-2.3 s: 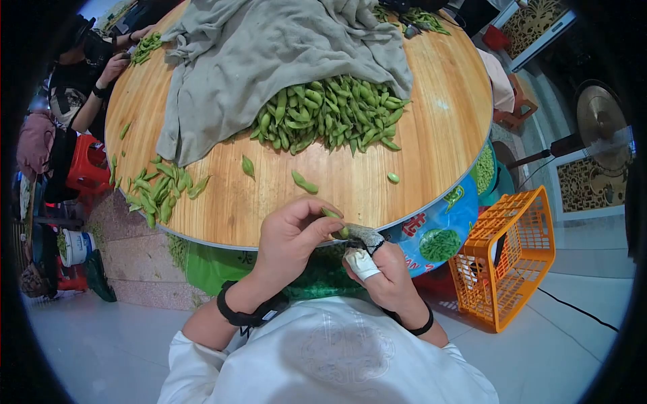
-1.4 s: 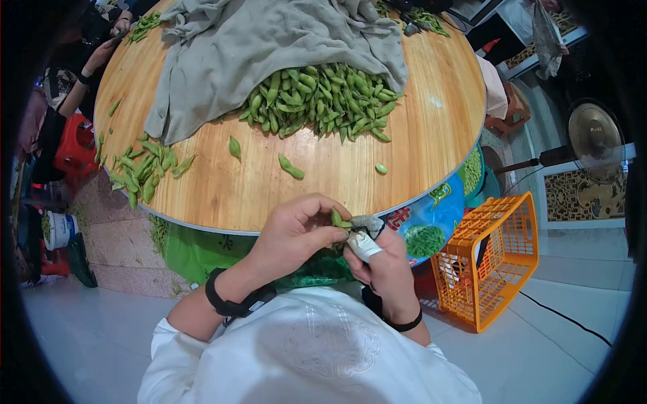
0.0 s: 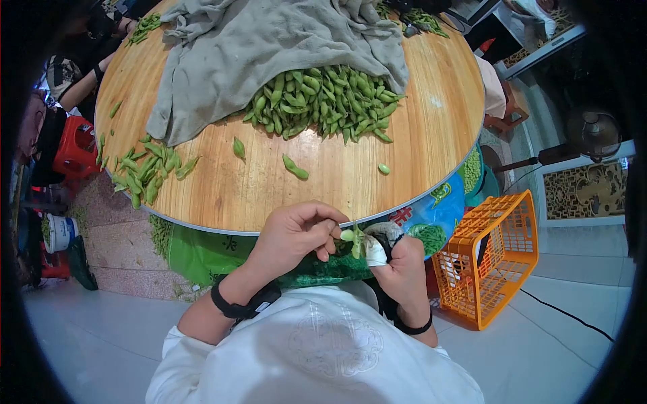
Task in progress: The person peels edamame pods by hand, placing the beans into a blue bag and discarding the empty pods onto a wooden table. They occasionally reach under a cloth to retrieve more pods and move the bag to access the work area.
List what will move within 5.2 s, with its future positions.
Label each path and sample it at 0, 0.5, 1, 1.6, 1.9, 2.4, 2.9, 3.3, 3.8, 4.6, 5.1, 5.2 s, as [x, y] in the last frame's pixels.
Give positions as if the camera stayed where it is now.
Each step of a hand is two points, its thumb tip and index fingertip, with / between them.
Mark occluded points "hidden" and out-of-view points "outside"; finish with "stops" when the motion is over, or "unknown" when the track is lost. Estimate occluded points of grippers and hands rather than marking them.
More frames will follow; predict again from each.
green edamame pod: [355, 240] [386, 227] [378, 244] [409, 237] [366, 263] [262, 234] hidden hidden hidden hidden hidden hidden
green edamame pod: [295, 168] [295, 168] [295, 168] [295, 168] [295, 168] [295, 168] [287, 180] [297, 205] [304, 206] [324, 212] [336, 213] [341, 216]
left hand: [334, 228]/[348, 223] [345, 265]/[352, 250] [323, 286]/[323, 275] [368, 249]/[370, 241] [352, 258]/[355, 242] [243, 237]/[242, 229] [271, 206]/[276, 191] [289, 211]/[291, 198] [302, 212]/[303, 197] [329, 227]/[328, 207] [330, 234]/[321, 201] [332, 238]/[324, 205]
right hand: [362, 244]/[363, 238] [393, 232]/[393, 227] [385, 248]/[382, 251] [413, 237]/[407, 240] [374, 266]/[372, 257] [275, 228]/[277, 211] [302, 195]/[306, 183] [318, 237]/[311, 221] [320, 246]/[316, 217] [335, 239]/[335, 225] [340, 230]/[343, 224] [342, 228]/[343, 227]

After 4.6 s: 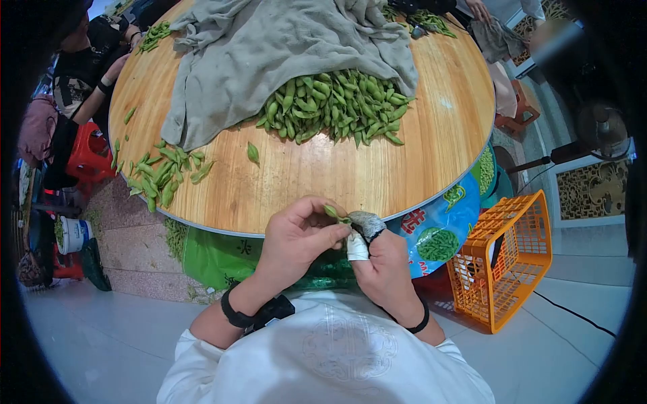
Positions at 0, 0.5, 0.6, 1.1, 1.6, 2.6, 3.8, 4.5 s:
green edamame pod: [337, 214] [349, 216] [353, 219] [362, 235] [358, 237] [339, 236] [340, 231] hidden
left hand: [341, 229]/[340, 209] [342, 236]/[333, 203] [344, 239]/[336, 207] [350, 254]/[356, 247] [349, 236]/[355, 223] [338, 224]/[337, 217] [354, 233]/[354, 229] [361, 247]/[362, 212]
right hand: [347, 241]/[347, 227] [352, 232]/[355, 226] [354, 230]/[355, 229] [369, 235]/[366, 242] [366, 236]/[361, 237] [349, 259]/[347, 239] [361, 253]/[363, 247] [370, 239]/[375, 236]

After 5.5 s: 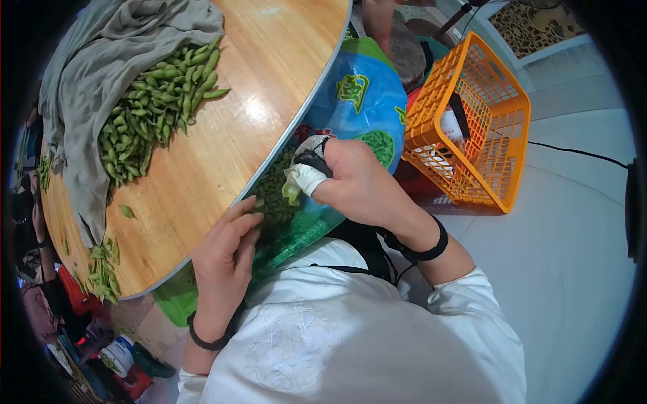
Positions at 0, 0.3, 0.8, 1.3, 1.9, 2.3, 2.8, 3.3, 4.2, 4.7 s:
green edamame pod: [291, 188] [254, 225] hidden hidden hidden hidden hidden hidden hidden hidden
blue and green printed bag: [349, 121] [349, 121] [349, 121] [332, 159] [308, 175] [302, 178] [288, 174] [236, 202] [183, 219] [183, 219]
left hand: [249, 233]/[250, 212] [251, 236]/[248, 215] [282, 293]/[284, 271] [278, 228]/[285, 201] [310, 281]/[321, 248] [302, 284]/[303, 255] [112, 231]/[111, 227] [114, 210]/[110, 198] [109, 219]/[103, 209] [127, 194]/[124, 184]
right hand: [299, 178]/[303, 176] [279, 218]/[283, 205] [354, 180]/[354, 178] [340, 203]/[343, 208] [323, 181]/[323, 186] [312, 227]/[322, 217] [290, 231]/[300, 221] [265, 236]/[275, 225] [263, 239]/[265, 230] [253, 272]/[238, 256]

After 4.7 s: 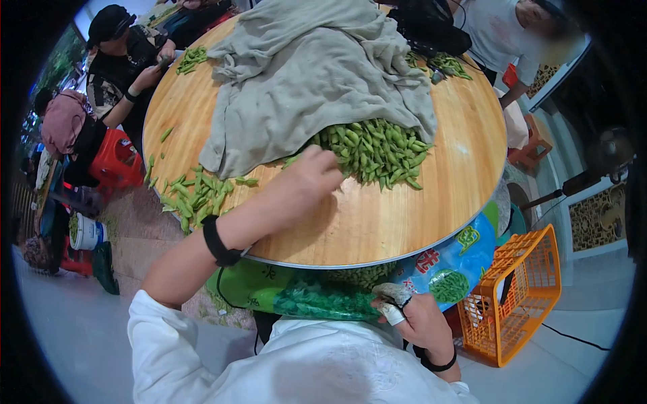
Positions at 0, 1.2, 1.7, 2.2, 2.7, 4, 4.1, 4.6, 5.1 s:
long edamame pod: hidden [364, 247] [369, 261] [376, 254] [374, 251] [390, 267] [394, 261] [393, 275] [402, 285]
left hand: [326, 188]/[332, 181] [364, 241]/[363, 229] [370, 251]/[373, 236] [390, 267]/[391, 237] [386, 266]/[385, 241] [389, 271]/[393, 254] [391, 266]/[393, 247] [393, 277]/[388, 263] [389, 295]/[394, 283]
right hand: [384, 309]/[377, 294] [383, 283]/[379, 287] [386, 282]/[378, 271] [400, 275]/[398, 262] [397, 293]/[394, 268] [400, 273]/[397, 276] [401, 273]/[402, 273] [403, 272]/[401, 268] [420, 270]/[417, 273]

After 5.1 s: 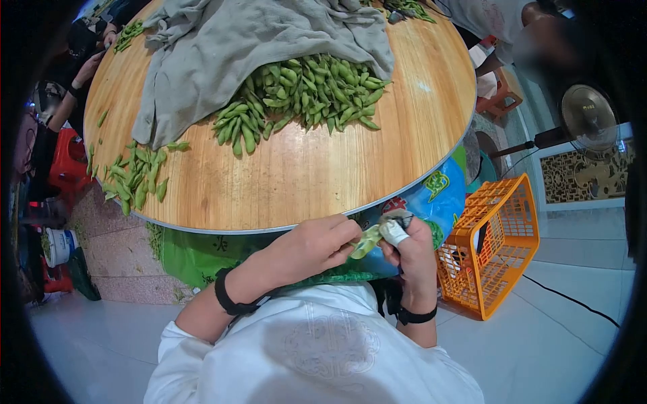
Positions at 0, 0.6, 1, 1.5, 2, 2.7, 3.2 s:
long edamame pod: [366, 241] [212, 206] [133, 184] stops
green edamame pod: hidden hidden hidden [244, 146] [328, 209] [343, 228] [351, 230]
left hand: [350, 256]/[355, 240] [160, 195]/[151, 179] [203, 142]/[203, 123] [239, 157]/[238, 146] [318, 195]/[321, 193] [337, 214]/[338, 216] [335, 223]/[337, 214]
right hand: [385, 223]/[381, 227] [363, 233]/[351, 230] [333, 249]/[323, 239] [338, 248]/[327, 236] [336, 240]/[333, 217] [352, 233]/[343, 228] [354, 235]/[350, 223]

